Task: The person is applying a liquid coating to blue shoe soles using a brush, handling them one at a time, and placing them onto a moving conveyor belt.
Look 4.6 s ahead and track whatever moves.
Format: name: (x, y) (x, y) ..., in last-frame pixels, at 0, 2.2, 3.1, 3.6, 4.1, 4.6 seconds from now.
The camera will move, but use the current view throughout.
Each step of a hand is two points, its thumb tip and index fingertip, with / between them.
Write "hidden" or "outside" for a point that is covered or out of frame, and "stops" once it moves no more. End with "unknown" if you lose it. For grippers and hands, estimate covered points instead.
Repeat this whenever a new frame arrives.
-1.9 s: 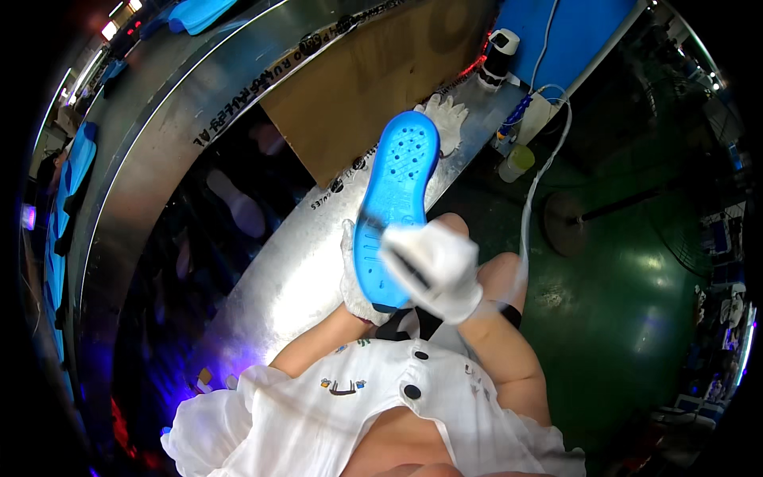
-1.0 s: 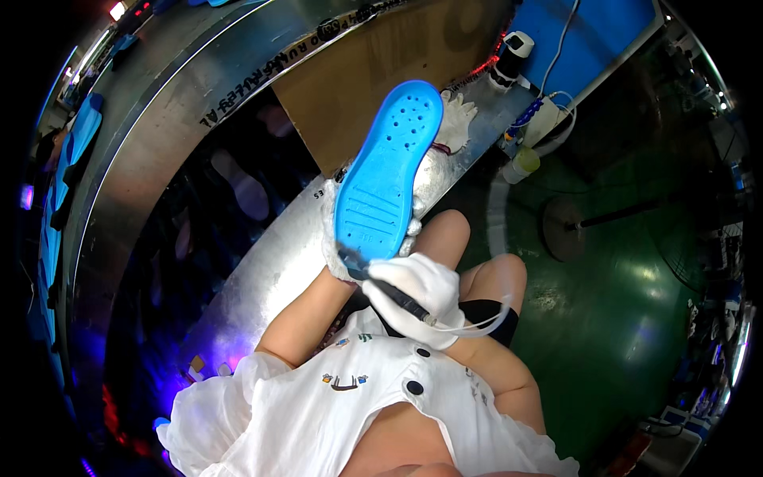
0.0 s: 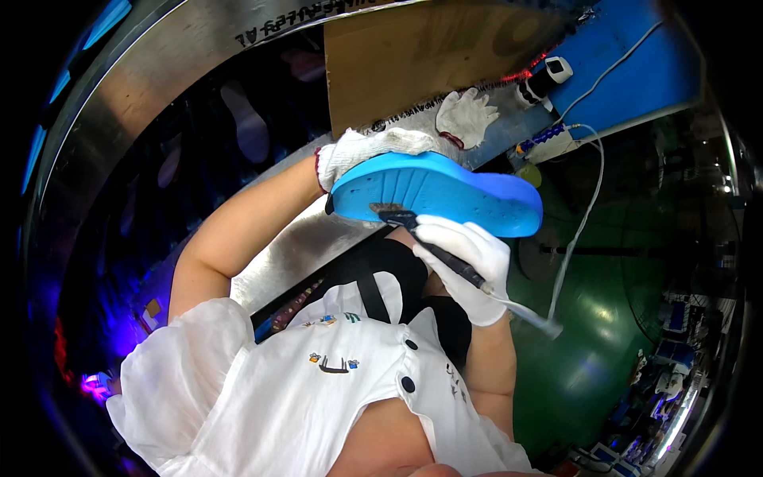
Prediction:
black brush with feed tube: (435, 250) (449, 242) (486, 237) (512, 234) (500, 241) (449, 226)
blue shoe sole: hidden outside (213, 43) (305, 189) (321, 187) (316, 189)
right hand: (427, 251)/(422, 229) (429, 244)/(439, 229) (470, 237)/(479, 223) (509, 235)/(513, 222) (490, 238)/(498, 223) (438, 230)/(443, 216)

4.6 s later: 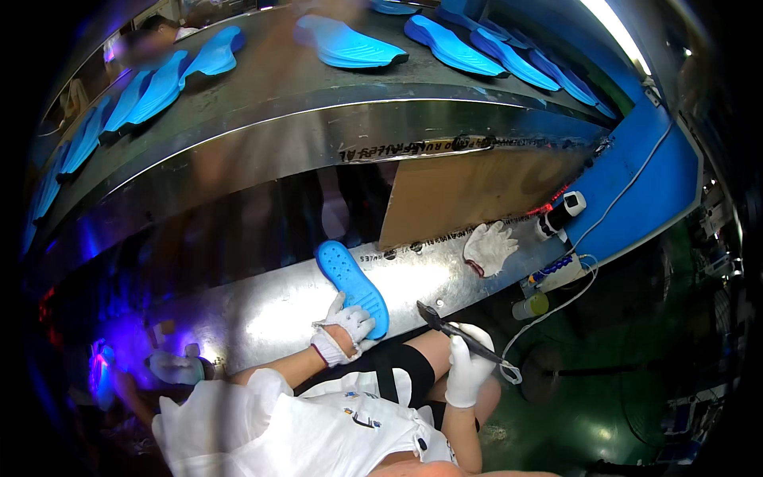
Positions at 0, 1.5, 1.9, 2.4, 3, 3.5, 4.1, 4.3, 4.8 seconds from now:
black brush with feed tube: (461, 337) (469, 327) (456, 338) (399, 359) (403, 361) (420, 355) (412, 361) (419, 360) (408, 370)
blue shoe sole: (353, 286) (408, 295) (422, 284) (425, 285) (423, 275) (438, 278) (442, 279) (443, 295) (445, 317)
left hand: (373, 342)/(374, 325) (382, 282)/(422, 305) (378, 278)/(428, 296) (383, 279)/(442, 301) (397, 268)/(446, 301) (403, 249)/(452, 276) (408, 254)/(459, 282) (409, 260)/(448, 286) (432, 271)/(445, 293)
right hand: (452, 339)/(458, 329) (474, 323)/(475, 318) (434, 327)/(442, 316) (410, 344)/(414, 335) (401, 356)/(410, 344) (412, 350)/(420, 339) (407, 360)/(406, 345) (418, 364)/(416, 350) (414, 367)/(409, 351)

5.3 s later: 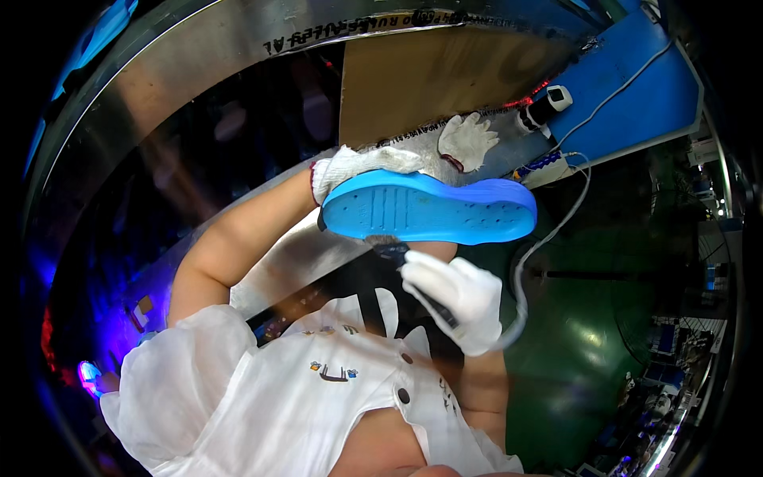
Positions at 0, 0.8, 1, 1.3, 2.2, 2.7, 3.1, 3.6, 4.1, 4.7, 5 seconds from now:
black brush with feed tube: (417, 283) (428, 296) (404, 291) (463, 281) (429, 262) (480, 236) (471, 233) (465, 209) (427, 232) (408, 252) (411, 253)
blue shoe sole: (427, 209) (437, 199) (435, 190) outside hidden hidden hidden hidden hidden hidden hidden
blue shoe sole: outside outside outside outside outside (371, 149) (383, 173) (414, 178) (438, 190) (429, 179) (425, 176)
left hand: (399, 160)/(411, 172) (416, 148)/(426, 171) (388, 144)/(407, 164) outside (156, 1)/outside (356, 249)/(346, 247) (341, 168)/(379, 193) (372, 176)/(416, 190) (365, 199)/(418, 207) (345, 193)/(410, 201) (346, 190)/(418, 204)
right hand: (419, 290)/(419, 272) (408, 288)/(412, 271) (393, 296)/(395, 277) (437, 294)/(452, 268) (416, 267)/(422, 249) (473, 236)/(477, 225) (471, 233)/(473, 226) (454, 204)/(459, 201) (422, 228)/(432, 215) (410, 240)/(419, 229) (411, 245)/(419, 235)

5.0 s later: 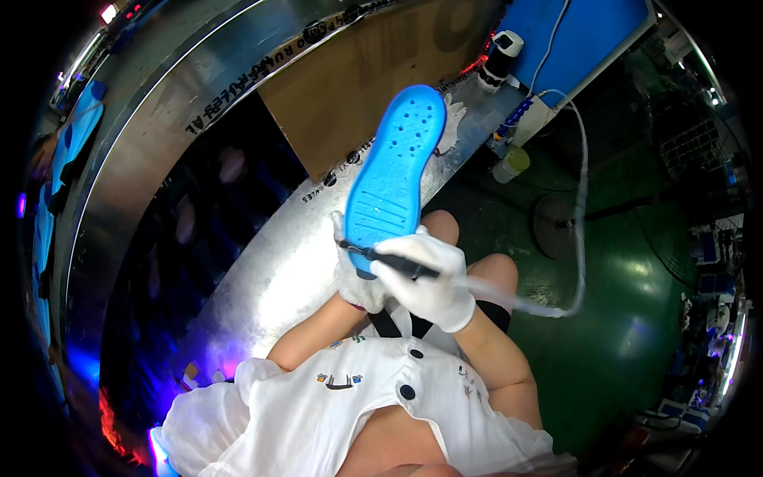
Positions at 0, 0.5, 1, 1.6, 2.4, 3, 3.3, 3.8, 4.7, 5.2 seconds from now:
black brush with feed tube: (391, 260) (387, 280) (391, 267) (402, 293) (436, 284) (490, 231) (478, 250) (429, 208) (359, 184) (357, 195)
blue shoe sole: (392, 176) (397, 170) (413, 181) (417, 209) (396, 192) (378, 167) (203, 18) hidden hidden hidden
left hand: (324, 217)/(398, 205) (329, 200)/(399, 190) (338, 188)/(395, 191) (353, 176)/(379, 186) (339, 161)/(365, 172) (291, 145)/(352, 168) (125, 94)/(243, 28) unknown
right hand: (389, 252)/(393, 240) (381, 270)/(386, 255) (401, 275)/(394, 260) (407, 287)/(393, 274) (442, 273)/(429, 258) (469, 240)/(468, 223) (451, 261)/(459, 240) (415, 215)/(417, 202) (349, 188)/(347, 183) (344, 201)/(343, 196)

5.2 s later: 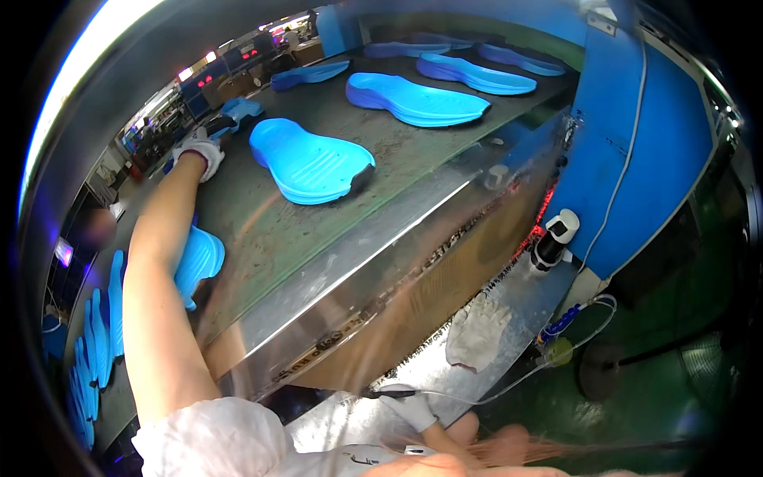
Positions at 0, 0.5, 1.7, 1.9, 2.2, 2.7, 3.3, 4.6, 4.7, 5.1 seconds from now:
black brush with feed tube: (391, 394) (383, 386) (401, 406) (406, 404) (409, 403) outside outside outside outside outside
blue shoe sole: (215, 129) (165, 184) (129, 222) (123, 230) (123, 230) (123, 230) (123, 230) hidden hidden hidden
blue shoe sole: hidden hidden hidden (200, 130) (206, 126) (564, 237) (575, 393) (395, 421) stops
left hand: (216, 148)/(204, 133) (138, 178)/(142, 184) (189, 163)/(182, 154) (185, 143)/(178, 134) (151, 153)/(154, 128) (505, 400)/(458, 304) (518, 423)/(526, 371) (355, 421)/(411, 435) (353, 426)/(414, 436) (347, 422)/(418, 428)
right hand: (378, 399)/(378, 392) (374, 390)/(375, 383) (396, 409)/(396, 400) (398, 407)/(399, 399) (405, 403)/(404, 400) outside outside outside/(394, 474) outside outside

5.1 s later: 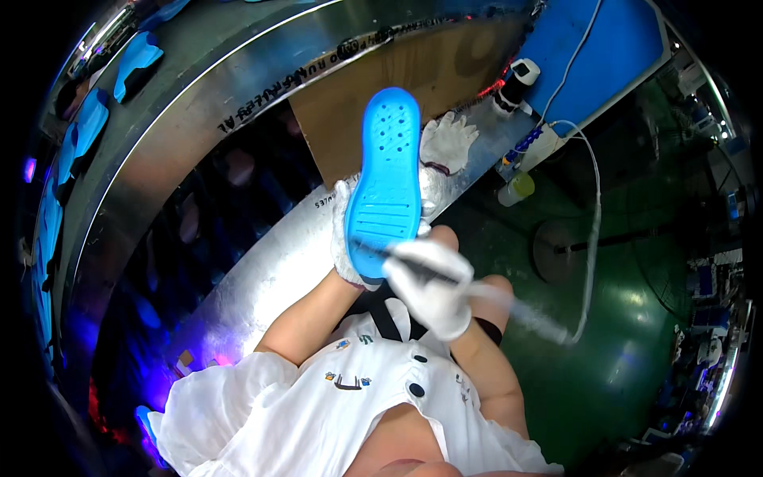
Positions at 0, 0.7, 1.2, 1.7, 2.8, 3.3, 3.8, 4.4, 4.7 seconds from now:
black brush with feed tube: (408, 264) (411, 294) (408, 275) (431, 278) (481, 271) (448, 260) (425, 260) (426, 244) (475, 237)
blue shoe sole: (386, 185) (414, 191) (423, 227) (415, 218) (262, 143) (107, 49) stops
blue shoe sole: outside outside outside outside outside (181, 25) (173, 11) outside (241, 34)
left hand: (338, 184)/(415, 185) (353, 163)/(417, 182) (408, 189)/(418, 200) (410, 180)/(423, 188) (167, 131)/(277, 93) (194, 32)/(183, 18) (182, 9)/(174, 15) outside (175, 85)/(166, 77)
right hand: (391, 260)/(400, 245) (394, 284)/(394, 272) (399, 290)/(395, 274) (434, 296)/(417, 274) (464, 277)/(476, 250) (435, 266)/(438, 246) (409, 264)/(412, 246) (413, 248)/(414, 234) (462, 236)/(465, 224)

